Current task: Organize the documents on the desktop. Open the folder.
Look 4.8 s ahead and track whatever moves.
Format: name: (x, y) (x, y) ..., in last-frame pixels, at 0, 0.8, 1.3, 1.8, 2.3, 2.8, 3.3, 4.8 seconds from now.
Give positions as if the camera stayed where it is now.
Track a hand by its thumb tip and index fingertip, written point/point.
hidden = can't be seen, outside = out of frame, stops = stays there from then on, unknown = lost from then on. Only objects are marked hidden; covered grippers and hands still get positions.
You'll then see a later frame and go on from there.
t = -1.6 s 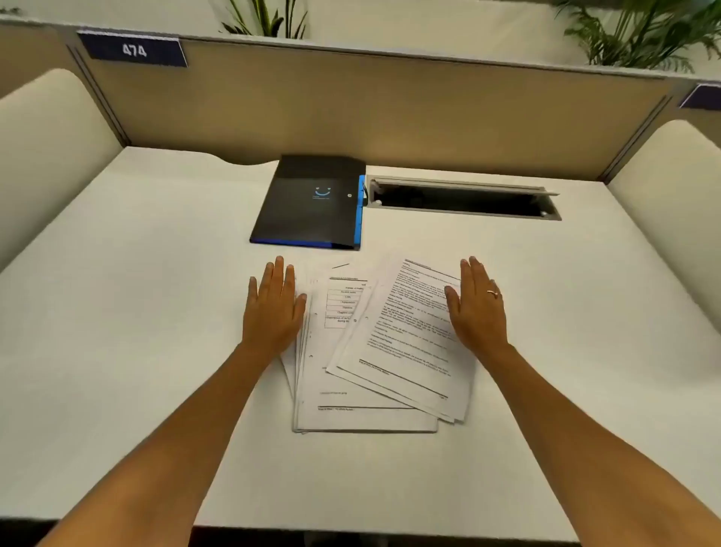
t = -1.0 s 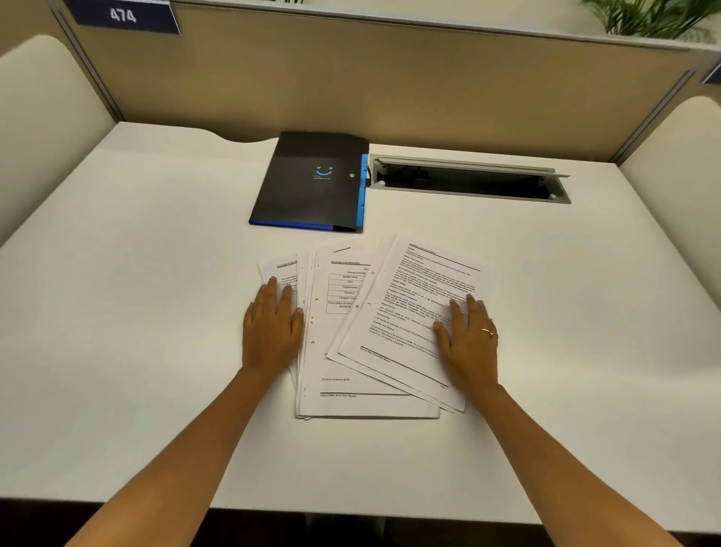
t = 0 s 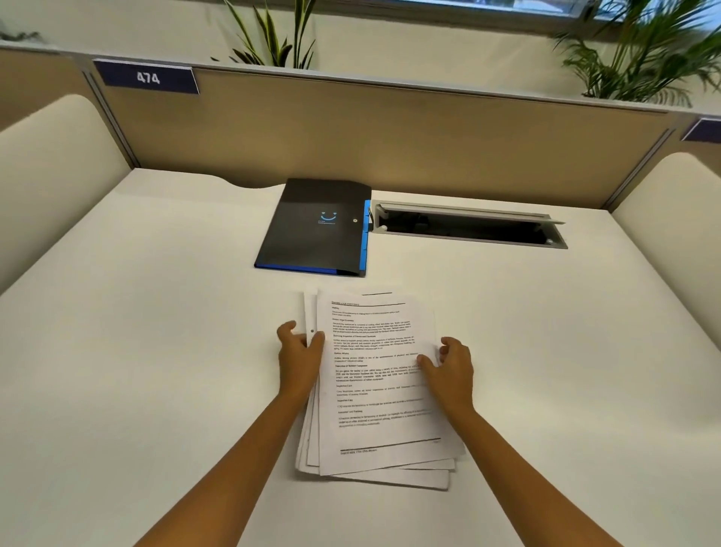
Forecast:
stack of printed white documents: (377, 386) (395, 266) (394, 294) (395, 293) (392, 286) (383, 281) (384, 279) (443, 325)
black and blue smiley folder: (318, 224) (318, 224) (318, 224) (318, 224) (318, 224) (318, 224) (318, 224) (313, 257)
left hand: (322, 332)/(299, 321) (361, 259)/(361, 238) (339, 196)/(364, 225) (352, 196)/(367, 219) (364, 248)/(364, 240) (354, 279)/(348, 261) (353, 275)/(350, 275) (326, 296)/(316, 305)
right hand: (420, 357)/(442, 339) (432, 269)/(433, 253) (485, 214)/(441, 235) (478, 215)/(448, 247) (426, 269)/(427, 259) (405, 292)/(415, 275) (406, 281)/(410, 275) (468, 319)/(473, 320)

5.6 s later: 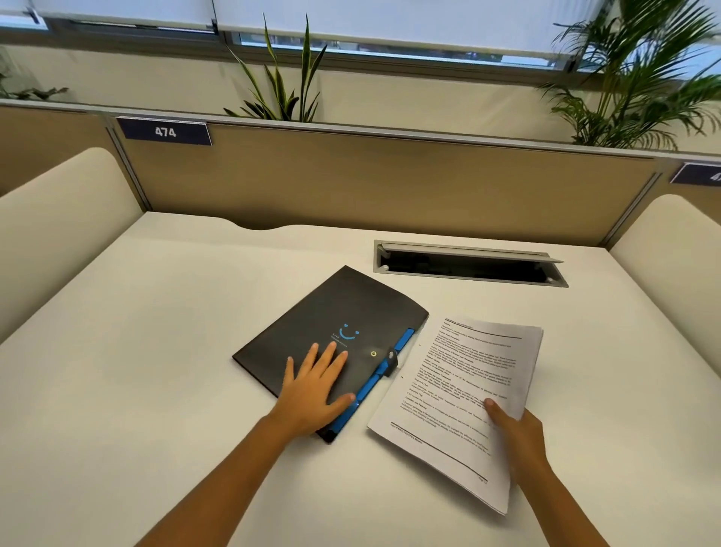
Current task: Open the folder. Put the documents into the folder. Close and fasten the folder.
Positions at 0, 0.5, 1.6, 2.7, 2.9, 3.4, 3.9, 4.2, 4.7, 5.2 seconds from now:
stack of printed white documents: (462, 403) (462, 406) (454, 402) (377, 309) (358, 311) (355, 322) (351, 321) (355, 315) hidden hidden
black and blue smiley folder: (332, 347) (324, 331) (340, 316) (329, 324) (338, 335) (356, 347) (355, 333) (352, 332) (344, 328) (350, 328)
left hand: (350, 393)/(343, 351) (328, 367)/(355, 341) (312, 281)/(309, 284) (310, 278)/(317, 279) (324, 289)/(330, 288) (340, 302)/(344, 299) (330, 285)/(335, 282) (329, 288)/(334, 283) (386, 334)/(376, 326) (353, 337)/(353, 317)
right hand: (486, 400)/(494, 396) (490, 406)/(495, 403) (487, 395)/(490, 391) (421, 304)/(411, 293) (376, 314)/(370, 301) (350, 324)/(344, 317) (380, 304)/(397, 293) (384, 338)/(396, 319) (401, 322)/(405, 303) (404, 327)/(402, 316)

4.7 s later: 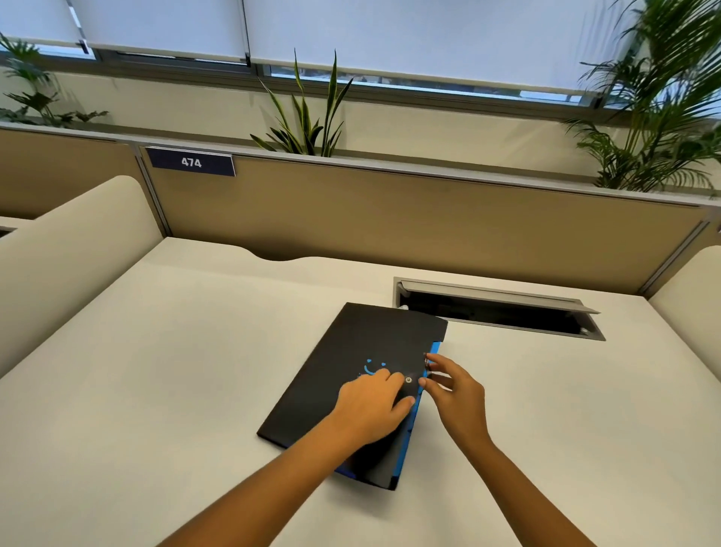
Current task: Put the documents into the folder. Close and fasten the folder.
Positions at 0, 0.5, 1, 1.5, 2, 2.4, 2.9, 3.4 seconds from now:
black and blue smiley folder: (360, 386) (366, 381) (366, 384) (366, 382) (352, 391) (334, 347) (339, 309) (335, 308)
left hand: (406, 394)/(395, 382) (369, 389)/(370, 365) (368, 388)/(368, 365) (356, 383)/(350, 361) (310, 374)/(289, 357) (287, 330)/(276, 317) (303, 294)/(291, 285) (307, 311)/(298, 296)
right hand: (424, 380)/(428, 357) (425, 381)/(422, 367) (427, 411)/(416, 383) (423, 395)/(419, 371) (412, 404)/(413, 382) (386, 354)/(392, 337) (383, 320)/(390, 306) (394, 326)/(400, 314)

